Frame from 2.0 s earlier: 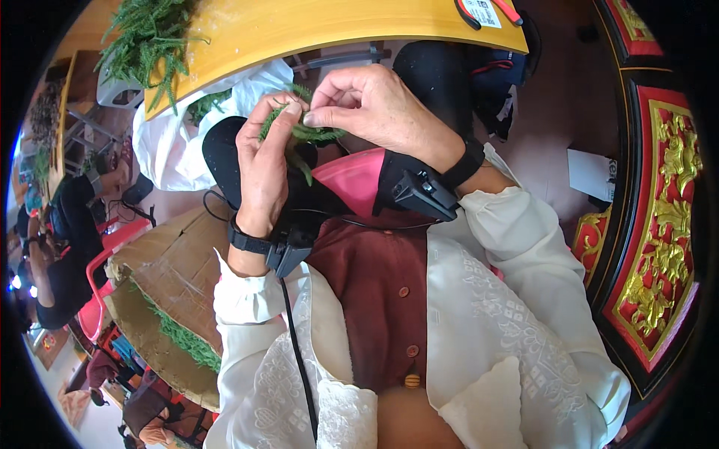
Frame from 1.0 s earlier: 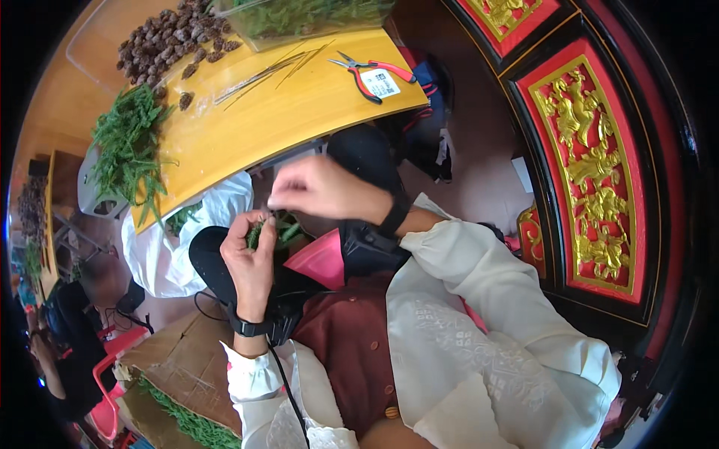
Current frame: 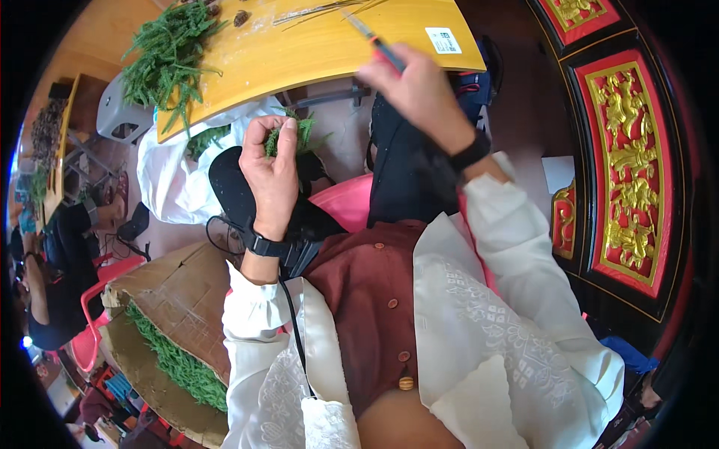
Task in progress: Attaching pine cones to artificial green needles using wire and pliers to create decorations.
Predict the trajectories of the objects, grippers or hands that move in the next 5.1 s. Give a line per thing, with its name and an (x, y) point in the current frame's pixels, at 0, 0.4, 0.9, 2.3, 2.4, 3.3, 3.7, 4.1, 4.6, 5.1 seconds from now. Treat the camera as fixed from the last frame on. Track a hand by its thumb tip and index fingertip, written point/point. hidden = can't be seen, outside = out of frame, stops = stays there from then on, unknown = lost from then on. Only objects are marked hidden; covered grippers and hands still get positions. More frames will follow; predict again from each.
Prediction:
green needle sprig with pine cone: (292, 135) (302, 141) (307, 166) (304, 170) (306, 175) (306, 164) (306, 179) (311, 153) (310, 152) (303, 159)
red-handled pliers: (379, 45) (337, 89) (347, 108) (351, 106) (349, 109) (349, 111) (348, 115) (349, 109) (338, 101) (326, 120)
left hand: (292, 122)/(288, 126) (303, 125)/(298, 127) (282, 126)/(293, 134) (284, 123)/(296, 133) (286, 126)/(297, 136) (293, 122)/(301, 126) (290, 129)/(303, 132) (298, 125)/(302, 125) (307, 134)/(301, 135) (288, 124)/(293, 127)
right hand: (369, 73)/(386, 62) (314, 128)/(319, 120) (362, 127)/(345, 104) (374, 122)/(353, 101) (373, 125)/(350, 103) (358, 126)/(356, 110) (359, 123)/(354, 104) (364, 121)/(362, 106) (320, 132)/(326, 113) (330, 142)/(331, 127)

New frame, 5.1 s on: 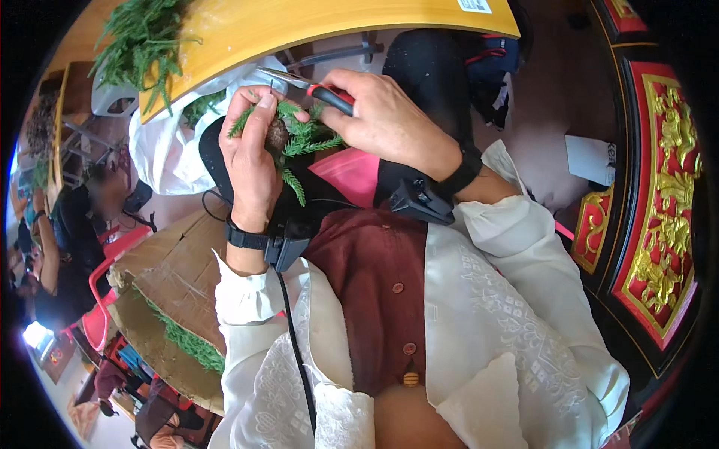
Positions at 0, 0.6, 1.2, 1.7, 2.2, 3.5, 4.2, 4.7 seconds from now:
green needle sprig with pine cone: (290, 137) (281, 133) (290, 132) (292, 117) (292, 117) (294, 138) (300, 138) (300, 134)
red-handled pliers: (315, 90) (317, 98) (317, 93) (335, 71) (337, 88) (333, 102) (340, 109) (334, 107)
left hand: (269, 96)/(277, 98) (257, 93)/(267, 93) (272, 92)/(278, 96) (282, 89)/(281, 82) (273, 89)/(283, 91) (274, 92)/(280, 96) (285, 100)/(285, 103) (280, 102)/(283, 103)
right hand: (325, 112)/(328, 93) (329, 113)/(336, 101) (339, 103)/(349, 93) (355, 85)/(355, 71) (343, 114)/(334, 99) (345, 140)/(350, 138) (358, 142)/(357, 134) (353, 130)/(357, 122)

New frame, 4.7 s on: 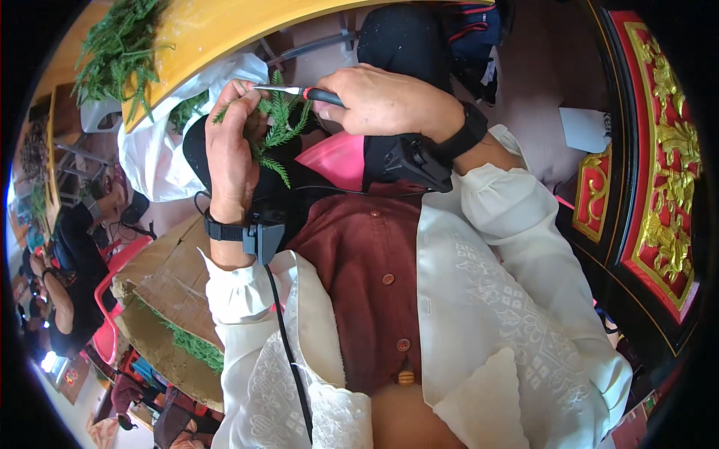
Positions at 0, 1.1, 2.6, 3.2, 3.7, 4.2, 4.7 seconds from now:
red-handled pliers: (308, 93) (307, 97) hidden outside outside stops
left hand: (250, 94)/(253, 94) (245, 95)/(246, 101) (260, 86)/(251, 71) outside unknown

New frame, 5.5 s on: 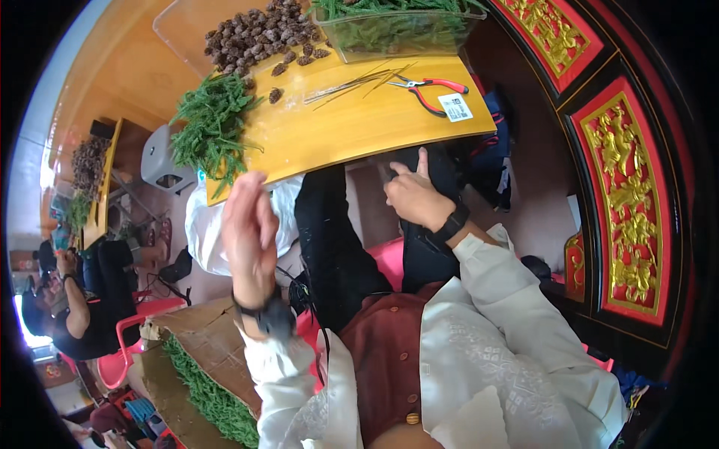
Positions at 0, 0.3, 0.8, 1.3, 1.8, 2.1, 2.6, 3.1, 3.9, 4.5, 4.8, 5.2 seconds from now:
small brown pine cone: (275, 95) (275, 95) (275, 95) (275, 95) (275, 95) (275, 95) (272, 96) (332, 175) (330, 183) (333, 186) (333, 189) (342, 192)
thin piece of wire: hidden (336, 92) (365, 90) (357, 114) (354, 161) (350, 175) (364, 148) (351, 174) (345, 184) (348, 183) stops
left hand: (250, 181)/(260, 176) (318, 119)/(316, 105) (375, 127)/(352, 103) (367, 163)/(345, 132) (341, 181)/(345, 172) (331, 164)/(325, 151) (275, 101)/(270, 94) (334, 186)/(326, 168) (338, 194)/(322, 177) (342, 198)/(328, 176) (345, 200)/(327, 180) (328, 189)/(332, 182)
right hand: (392, 199)/(398, 198) (383, 228)/(386, 221) (384, 218)/(383, 217) (385, 219)/(387, 220) (377, 169)/(378, 150) (377, 185)/(375, 183) (393, 164)/(380, 149) (372, 183)/(364, 172) (368, 190)/(361, 181) stops

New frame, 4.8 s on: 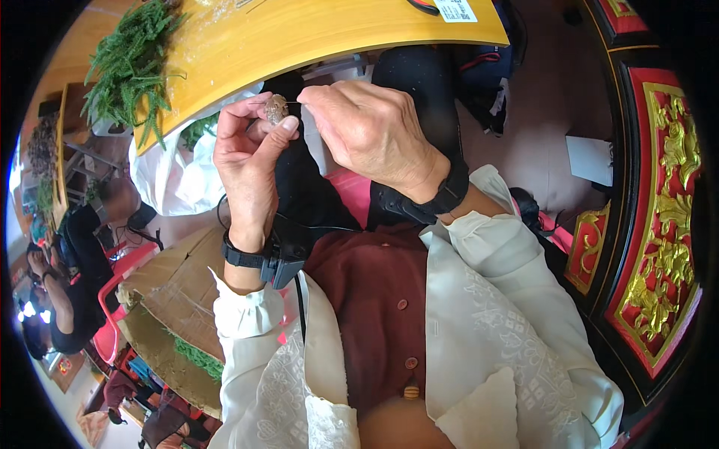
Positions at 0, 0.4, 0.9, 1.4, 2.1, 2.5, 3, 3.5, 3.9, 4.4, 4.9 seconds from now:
small brown pine cone: (275, 109) (288, 112) (273, 117) (277, 123) (283, 132) (293, 140) (295, 136) (286, 139) (294, 137) (311, 148) (298, 140)
thin piece of wire: (291, 102) (295, 105) (289, 110) (287, 114) (288, 118) (293, 120) (301, 117) (298, 118) (285, 105) (299, 103) (301, 111)
left hand: (291, 124)/(266, 98) (264, 112)/(273, 100) (237, 121)/(258, 102) (244, 127)/(258, 104) (250, 131)/(256, 112) (255, 133)/(271, 120) (264, 119)/(280, 111) (265, 119)/(277, 125) (281, 126)/(280, 113) (305, 128)/(323, 135) (291, 126)/(301, 136)
right hand: (323, 110)/(314, 98) (320, 111)/(313, 101) (314, 109)/(309, 98) (307, 109)/(295, 105) (307, 120)/(300, 114) (311, 109)/(309, 107) (319, 106)/(319, 101) (322, 108)/(318, 94) (306, 114)/(299, 105) (307, 116)/(302, 118) (307, 116)/(305, 109)

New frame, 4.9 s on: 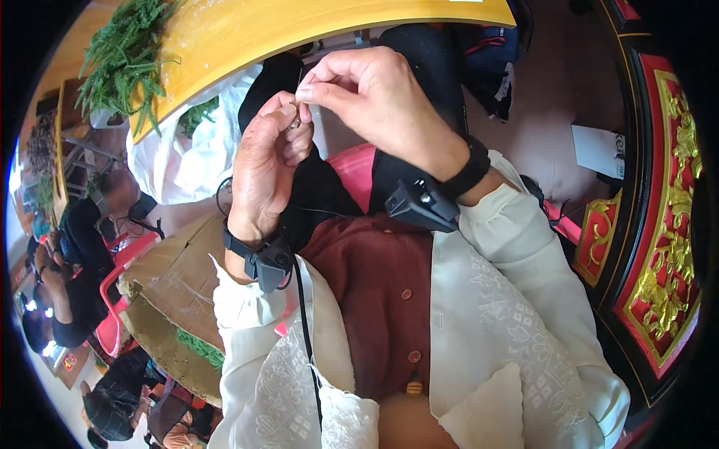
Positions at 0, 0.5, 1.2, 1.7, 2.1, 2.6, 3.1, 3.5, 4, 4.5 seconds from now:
small brown pine cone: (294, 117) (287, 124) (286, 127) (295, 121) (295, 112) (292, 115) (284, 112) (288, 99) (303, 125) (274, 101)
thin piece of wire: (299, 90) (298, 96) (295, 113) (302, 102) (301, 96) (301, 89) (301, 81) (290, 78) (286, 76) (281, 73)
left hand: (289, 105)/(299, 116) (286, 113)/(300, 124) (286, 116)/(297, 126) (290, 116)/(309, 121) (285, 107)/(308, 111) (282, 108)/(310, 113) (300, 109)/(298, 101) (280, 96)/(298, 96) (292, 115)/(317, 123) (281, 100)/(290, 96)
right hand: (305, 95)/(304, 88) (307, 91)/(300, 80) (307, 103)/(298, 95) (315, 97)/(313, 90) (313, 94)/(308, 86) (316, 100)/(312, 94) (308, 92)/(310, 85) (319, 66)/(308, 58) (330, 102)/(316, 97) (285, 83)/(284, 82)

